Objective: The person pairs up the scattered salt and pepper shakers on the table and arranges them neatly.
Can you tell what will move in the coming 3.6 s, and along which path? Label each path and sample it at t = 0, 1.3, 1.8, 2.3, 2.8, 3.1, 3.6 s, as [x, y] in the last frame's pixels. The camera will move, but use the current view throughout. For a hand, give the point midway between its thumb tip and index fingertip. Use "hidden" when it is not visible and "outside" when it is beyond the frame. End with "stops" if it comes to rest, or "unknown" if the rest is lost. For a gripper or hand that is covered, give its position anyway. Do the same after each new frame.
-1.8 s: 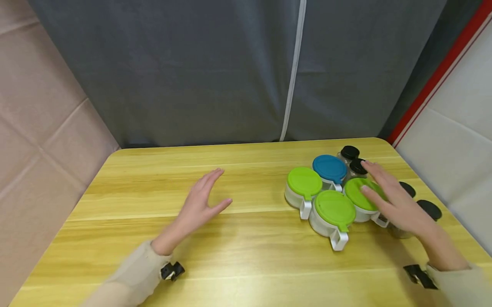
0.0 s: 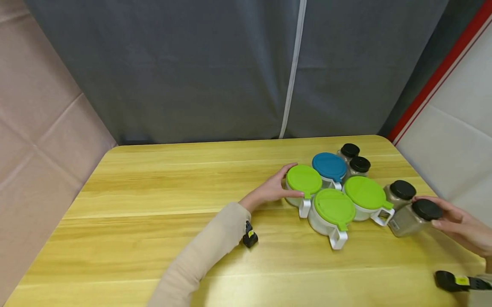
green-lidded seasoning pot: [303, 187] [297, 189] [273, 199] [244, 202] [214, 189] [202, 183] hidden
black-capped glass shaker: [414, 217] [418, 218] [432, 217] [450, 212] [451, 195] [433, 186] hidden
left hand: [301, 178] [297, 184] [272, 193] [240, 197] [209, 183] [197, 177] unknown
right hand: [426, 210] [431, 210] [446, 206] [466, 200] [467, 178] [450, 168] unknown

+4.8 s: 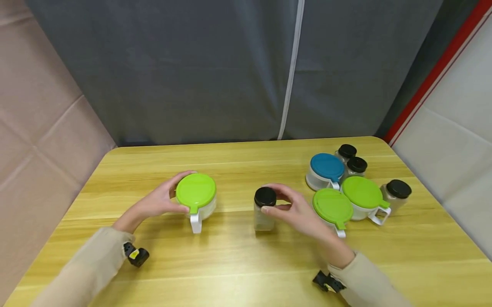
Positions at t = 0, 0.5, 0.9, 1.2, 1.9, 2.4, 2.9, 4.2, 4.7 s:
green-lidded seasoning pot: [197, 196] [199, 189] [200, 185] [200, 182] [204, 179] [204, 177] [207, 175] stops
black-capped glass shaker: [264, 209] [249, 197] [240, 188] [236, 183] [236, 174] [233, 172] stops
left hand: [191, 191] [194, 183] [195, 179] [195, 176] [198, 173] [199, 171] [201, 169] [200, 163] unknown
right hand: [263, 200] [245, 190] [237, 179] [233, 173] [233, 165] [230, 162] stops

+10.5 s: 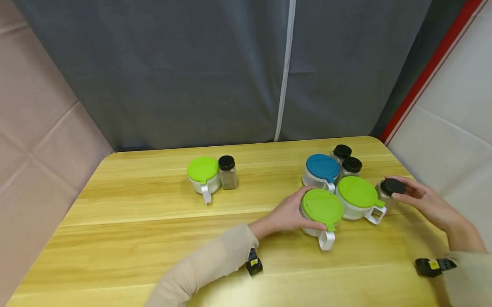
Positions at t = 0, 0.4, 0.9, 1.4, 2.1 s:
green-lidded seasoning pot: [321, 214] [308, 217] [289, 208] [269, 200] hidden
black-capped glass shaker: [389, 194] [391, 193] [406, 191] [424, 178] hidden
left hand: [322, 208] [309, 211] [288, 203] [268, 195] unknown
right hand: [393, 188] [398, 184] [419, 177] [438, 162] unknown

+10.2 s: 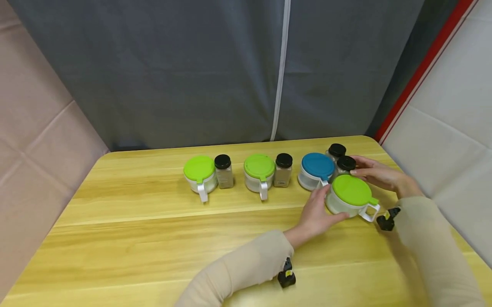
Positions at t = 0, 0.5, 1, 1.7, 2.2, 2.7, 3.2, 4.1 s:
green-lidded seasoning pot: [349, 196] [350, 196] [357, 198] [358, 198] [360, 202] [364, 220] [350, 240] [296, 235]
black-capped glass shaker: [344, 167] [346, 167] [355, 170] [355, 169] [353, 170] [352, 175] [356, 175] [353, 188]
left hand: [343, 200] [345, 200] [354, 200] [359, 194] [361, 199] [367, 216] [351, 234] [294, 230]
right hand: [352, 167] [352, 167] [363, 170] [359, 167] [359, 166] [360, 165] [365, 166] [363, 180]

